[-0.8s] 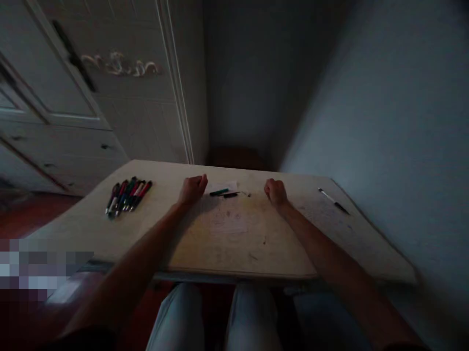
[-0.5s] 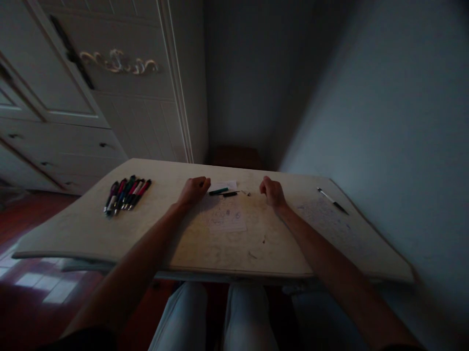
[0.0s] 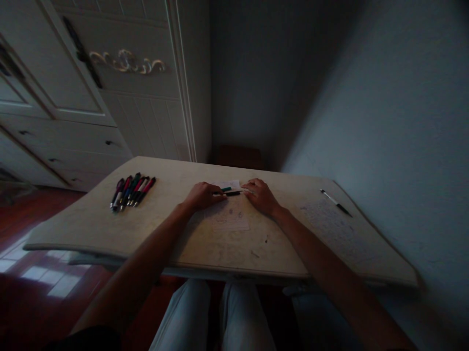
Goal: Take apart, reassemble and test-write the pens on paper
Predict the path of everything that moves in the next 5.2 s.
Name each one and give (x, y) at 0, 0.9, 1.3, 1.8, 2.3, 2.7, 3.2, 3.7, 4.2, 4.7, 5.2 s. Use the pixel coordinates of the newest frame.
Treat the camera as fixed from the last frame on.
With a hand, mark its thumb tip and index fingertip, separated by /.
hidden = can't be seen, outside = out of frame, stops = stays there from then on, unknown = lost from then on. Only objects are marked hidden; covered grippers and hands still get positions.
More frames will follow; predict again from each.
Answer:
thin ink refill: (236, 191) (232, 194) (234, 194) (233, 188) (243, 182) (239, 186) stops
left hand: (225, 197)/(222, 196) (224, 196)/(224, 196) (223, 196)/(224, 196) (224, 197)/(225, 196) (223, 191)/(223, 194) (222, 180)/(223, 181) (225, 186)/(222, 183) (226, 188)/(223, 185) (226, 190)/(224, 187) stops

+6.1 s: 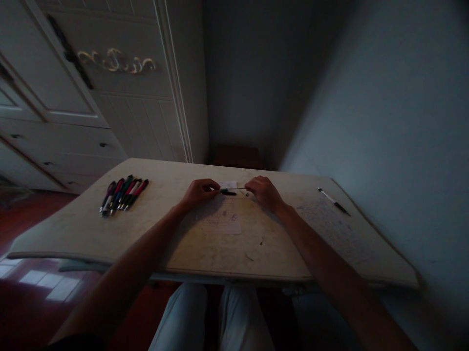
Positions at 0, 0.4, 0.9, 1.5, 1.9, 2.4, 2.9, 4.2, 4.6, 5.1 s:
thin ink refill: (233, 188) (234, 188) (234, 188) (231, 184) (231, 182) (227, 173) (227, 173) (231, 177) (232, 180) (235, 180)
left hand: (220, 192)/(219, 190) (220, 191)/(219, 189) (221, 192)/(217, 190) (221, 185)/(218, 184) (218, 181)/(215, 181) (214, 176)/(211, 176) (213, 175)/(211, 174) (216, 177)/(214, 176) (220, 180)/(217, 179) (223, 183)/(220, 178)
right hand: (247, 188)/(243, 191) (249, 187)/(245, 191) (248, 186)/(245, 190) (244, 186)/(246, 175) (256, 175)/(249, 181) (241, 191)/(241, 192) (246, 179)/(245, 181) (247, 181)/(245, 178) stops

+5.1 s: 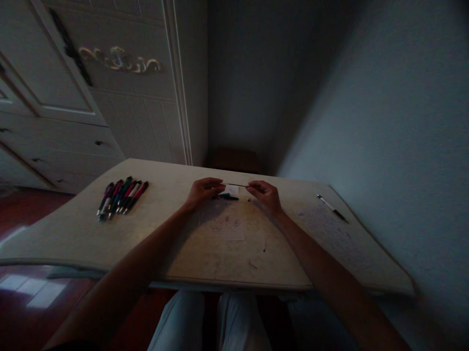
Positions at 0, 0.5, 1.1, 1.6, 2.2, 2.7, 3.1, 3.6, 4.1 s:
green pen barrel: (223, 196) (221, 195) (216, 178) (216, 183) (220, 187) (225, 188) stops
thin ink refill: (237, 185) (247, 182) (248, 180) (245, 183) (240, 187) stops
left hand: (226, 188)/(223, 183) (220, 197)/(218, 192) (216, 182)/(213, 181) (215, 185)/(212, 183) (220, 189)/(218, 187) (224, 191)/(221, 188) stops

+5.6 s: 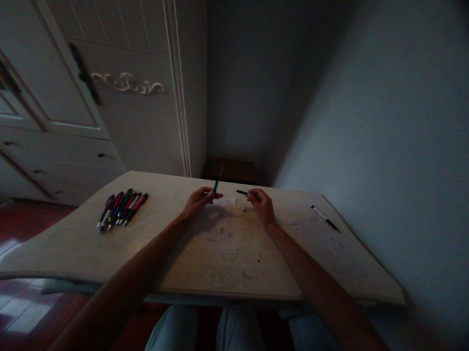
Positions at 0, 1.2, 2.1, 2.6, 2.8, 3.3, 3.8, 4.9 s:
green pen barrel: (215, 189) (215, 196) (215, 198) (216, 198) (216, 199) (220, 202) (219, 202) (218, 198)
black pen grip section: (243, 192) (245, 194) (245, 194) (244, 196) (241, 197) (235, 201) stops
thin ink refill: (221, 174) (231, 194) (231, 198) (230, 197) (230, 197) hidden hidden hidden
left hand: (215, 194)/(214, 194) (215, 199)/(212, 198) (215, 200)/(213, 199) (214, 199)/(213, 199) (215, 200)/(214, 200) (218, 203)/(218, 202) stops
right hand: (248, 195)/(248, 193) (251, 195)/(248, 193) (251, 195)/(249, 193) (249, 197)/(247, 194) (247, 198)/(245, 195) (241, 202)/(239, 199) stops

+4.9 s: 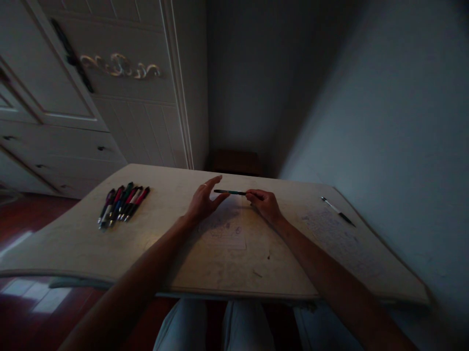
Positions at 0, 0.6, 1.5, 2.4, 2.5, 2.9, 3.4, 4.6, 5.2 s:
left hand: (226, 194)/(222, 178) (227, 197)/(225, 183) (220, 185)/(221, 189) (224, 190)/(222, 188) (227, 194)/(221, 179) (224, 188)/(223, 194) (221, 186)/(220, 197) (222, 186)/(219, 183) (223, 193)/(223, 194)

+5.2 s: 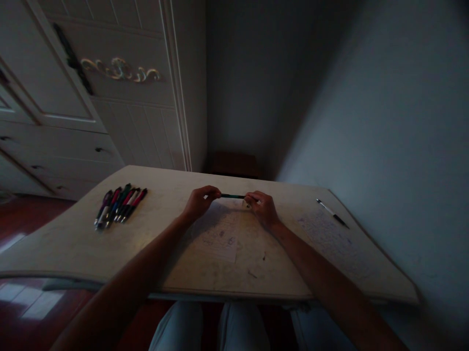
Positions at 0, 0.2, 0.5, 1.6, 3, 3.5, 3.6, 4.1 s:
small pen tip cone: (248, 207) hidden hidden hidden (245, 198) stops
left hand: (220, 194)/(220, 196) (217, 193)/(220, 194) (215, 190)/(218, 192) (212, 190)/(214, 188) (215, 189)/(213, 187) (214, 189)/(213, 189) (214, 189)/(213, 189) (218, 191)/(216, 192)
right hand: (245, 196)/(242, 201) (243, 197)/(242, 202) (243, 197)/(240, 196) (243, 207)/(243, 207) (246, 200)/(245, 199) stops

